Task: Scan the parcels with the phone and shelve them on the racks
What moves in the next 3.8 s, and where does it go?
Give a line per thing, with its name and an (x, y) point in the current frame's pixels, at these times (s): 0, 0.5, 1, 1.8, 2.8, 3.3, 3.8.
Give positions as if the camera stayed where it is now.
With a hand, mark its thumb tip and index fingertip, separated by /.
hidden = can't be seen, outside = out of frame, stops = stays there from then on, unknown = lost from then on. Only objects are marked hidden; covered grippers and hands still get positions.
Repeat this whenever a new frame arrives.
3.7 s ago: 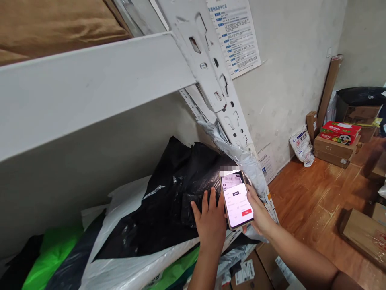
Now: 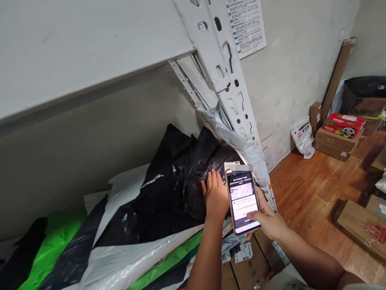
smartphone: (244, 201) (274, 208) (277, 204) (276, 201) (280, 202) (283, 203) (278, 224)
right hand: (245, 219)/(247, 186) (281, 233)/(275, 190) (283, 225)/(277, 189) (281, 223)/(275, 189) (286, 223)/(279, 189) (292, 226)/(282, 191) (291, 243)/(276, 213)

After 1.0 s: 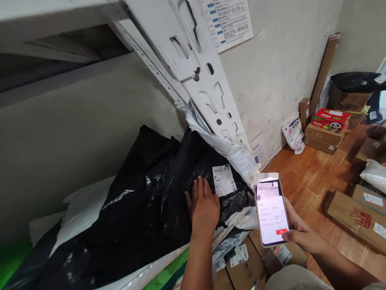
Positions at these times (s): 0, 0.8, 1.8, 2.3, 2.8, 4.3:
smartphone: (272, 212) (270, 210) (275, 209) (278, 209) (274, 233) hidden
right hand: (279, 238)/(271, 193) (278, 236)/(268, 194) (283, 234)/(273, 194) (290, 236)/(276, 195) (289, 254)/(271, 219) unknown

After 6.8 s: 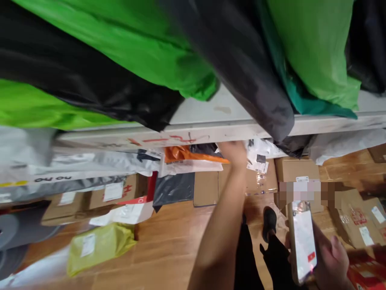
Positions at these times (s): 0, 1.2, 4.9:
smartphone: (303, 240) (322, 224) (265, 163)
crumpled white plastic parcel: (256, 151) (239, 145) hidden
left hand: (236, 129)/(231, 125) (263, 124)/(254, 105) unknown
right hand: (328, 231)/(299, 222) (340, 221)/(314, 205) (282, 177)/(258, 156)

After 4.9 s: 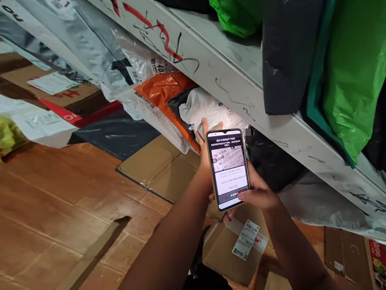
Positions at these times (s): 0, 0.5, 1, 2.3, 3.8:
smartphone: (229, 169) (217, 184) (220, 188) (225, 203) (231, 199)
right hand: (235, 198)/(228, 159) (220, 199)/(217, 174) (221, 221)/(221, 176) (224, 230)/(226, 186) (232, 228)/(229, 185)

